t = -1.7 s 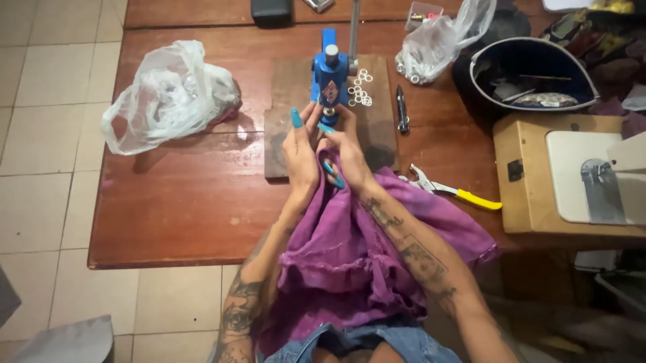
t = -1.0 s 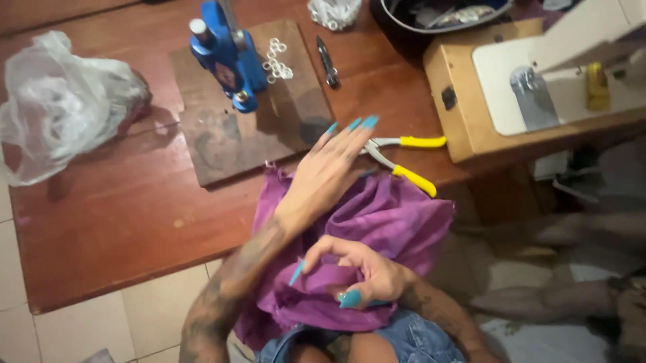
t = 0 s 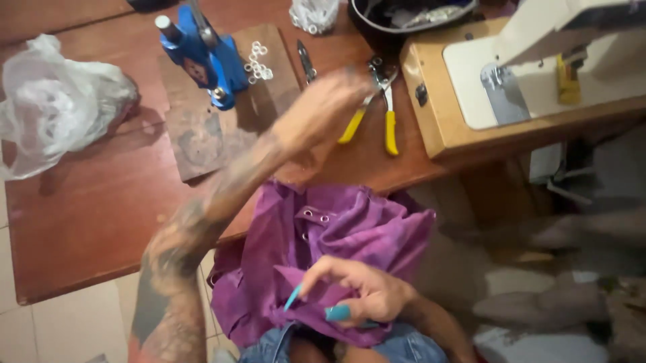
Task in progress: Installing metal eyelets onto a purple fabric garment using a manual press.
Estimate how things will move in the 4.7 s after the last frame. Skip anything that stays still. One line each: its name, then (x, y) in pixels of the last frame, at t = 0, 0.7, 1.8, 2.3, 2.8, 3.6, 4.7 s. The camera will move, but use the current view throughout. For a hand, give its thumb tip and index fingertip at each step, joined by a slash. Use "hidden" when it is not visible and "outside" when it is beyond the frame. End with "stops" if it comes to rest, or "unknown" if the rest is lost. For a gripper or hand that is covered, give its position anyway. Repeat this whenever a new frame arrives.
purple fabric garment: (328, 242) (255, 316) (229, 288) (235, 268) (220, 265) (204, 247) (236, 207)
left hand: (350, 105)/(375, 91) (187, 300)/(198, 313) (209, 245)/(228, 256) (202, 248)/(201, 231) (159, 227)/(164, 212) (164, 151)/(175, 151) (219, 146)/(216, 153)
right hand: (327, 313)/(302, 290) (275, 338)/(250, 259) (268, 236)/(271, 240) (266, 248)/(257, 233) (249, 222)/(251, 232) (204, 140)/(213, 146) (252, 122)/(250, 118)

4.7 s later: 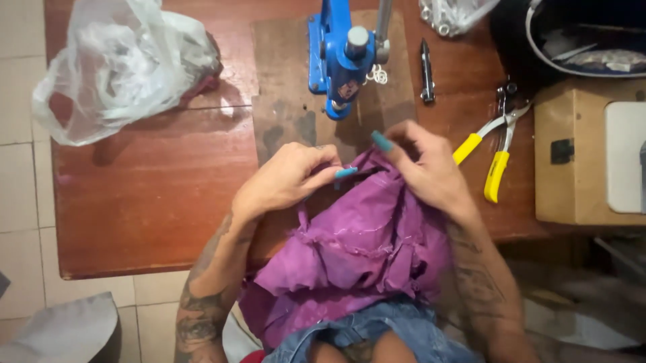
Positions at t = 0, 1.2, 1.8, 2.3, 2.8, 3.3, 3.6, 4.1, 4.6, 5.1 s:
purple fabric garment: (348, 247) (347, 250) (345, 251) (348, 249) (355, 246) (352, 251) (351, 250) (342, 256) (340, 261) (336, 263)
small metal ring washer: hidden hidden hidden (386, 108) hidden hidden hidden (440, 94) stops
left hand: (344, 172)/(334, 175) (343, 176)/(326, 187) (341, 177)/(326, 188) (342, 175)/(325, 186) (342, 175)/(331, 181) (339, 177)/(328, 181) (340, 178)/(329, 184) (340, 182)/(330, 187) stops
right hand: (383, 146)/(379, 139) (381, 95)/(373, 73) (370, 70)/(380, 63) (393, 124)/(400, 98) (384, 116)/(423, 98) (389, 95)/(420, 93) (401, 86)/(418, 92) (365, 107)/(346, 108) (346, 91)/(339, 99) (343, 81)/(339, 89)

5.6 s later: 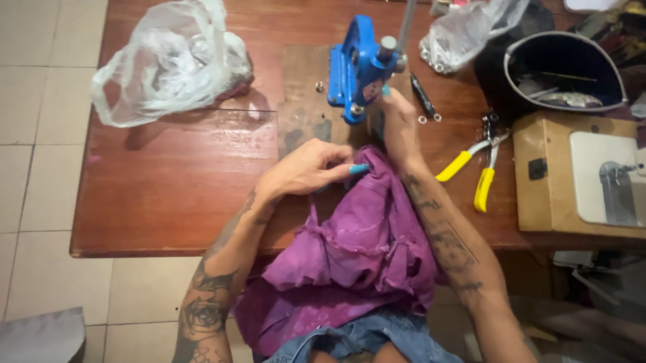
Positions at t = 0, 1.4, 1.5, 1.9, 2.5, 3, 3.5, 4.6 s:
purple fabric garment: (343, 257) (357, 252) stops
left hand: (358, 169)/(348, 175) (297, 53)/(284, 67) (294, 60)/(274, 74) (331, 130)/(336, 112) (363, 116)/(364, 100) (360, 116)/(365, 101) (388, 155)/(392, 145) (349, 153)/(355, 143)
right hand: (383, 94)/(372, 106) (397, 109)/(393, 129) (409, 105)/(398, 117) (461, 114)/(431, 118) (429, 111)/(408, 118) (431, 112)/(409, 119) (404, 132)/(403, 119) (397, 122)/(402, 109)

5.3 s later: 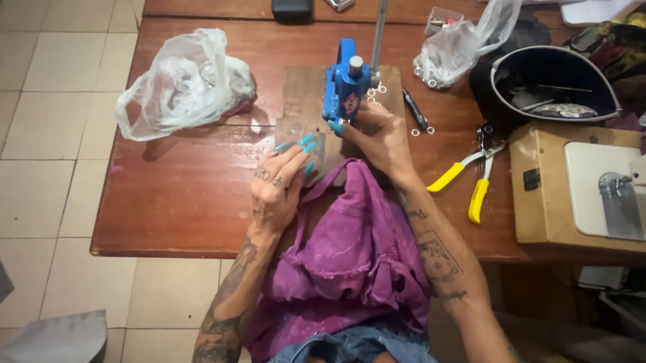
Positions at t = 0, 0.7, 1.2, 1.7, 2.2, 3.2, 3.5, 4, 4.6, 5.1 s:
purple fabric garment: (343, 257) (344, 264) (341, 277) (340, 279) (343, 258) (341, 246) (338, 246) (339, 249) (342, 252) (341, 243)
left hand: (305, 166)/(308, 152) (331, 170)/(326, 180) (328, 194)/(323, 203) (339, 214)/(333, 229) (329, 131)/(326, 143) (325, 110)/(321, 123) (325, 117)/(322, 128) (324, 120)/(322, 119) (349, 120)/(342, 90) (349, 124)/(342, 93)
right hand: (333, 129)/(339, 114) (360, 203)/(355, 196) (364, 244)/(356, 231) (358, 215)/(353, 217) (359, 133)/(353, 145) (352, 112)/(353, 125) (350, 114)/(353, 124) (346, 112)/(351, 123) (351, 114)/(351, 124) (358, 105)/(365, 93)

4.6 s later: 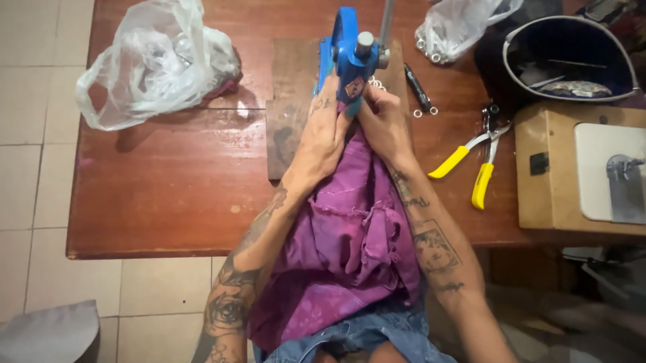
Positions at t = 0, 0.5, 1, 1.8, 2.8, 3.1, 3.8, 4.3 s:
purple fabric garment: (343, 242) (341, 225) (346, 218) (356, 221) (351, 225) (348, 224) stops
left hand: (353, 104)/(344, 69) (352, 108)/(343, 72) (352, 109)/(342, 70) (351, 108)/(342, 70) (349, 109)/(342, 69) (352, 110)/(344, 70) (349, 114)/(345, 73) (345, 115)/(340, 69)
right hand: (352, 96)/(352, 107) (362, 87)/(369, 73) (372, 83)/(373, 79) (391, 41)/(418, 33) (397, 41)/(406, 60) (379, 81)/(400, 79) (349, 108)/(354, 105) (340, 105)/(350, 105)

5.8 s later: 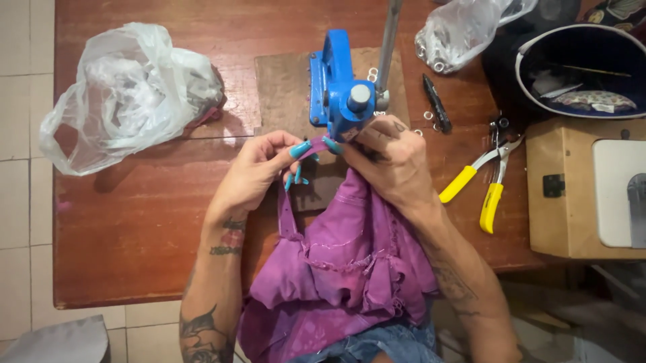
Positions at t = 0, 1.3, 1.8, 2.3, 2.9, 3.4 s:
purple fabric garment: (343, 267) (343, 285) (353, 293) (362, 307) (344, 295) (339, 276)
blue eyelet press on wooden base: (343, 93) (343, 93) (343, 93) (350, 132) (344, 140) (344, 140)
left hand: (303, 147)/(307, 148) (298, 208)/(295, 202) (326, 26)/(347, 24) (343, 61)/(369, 111) (317, 190)/(322, 195) (319, 185)/(315, 189)
right hand: (335, 142)/(351, 147) (334, 151)/(342, 147) (339, 158)/(349, 155) (345, 195)/(351, 189) (352, 194)/(359, 190) (349, 191)/(375, 193)

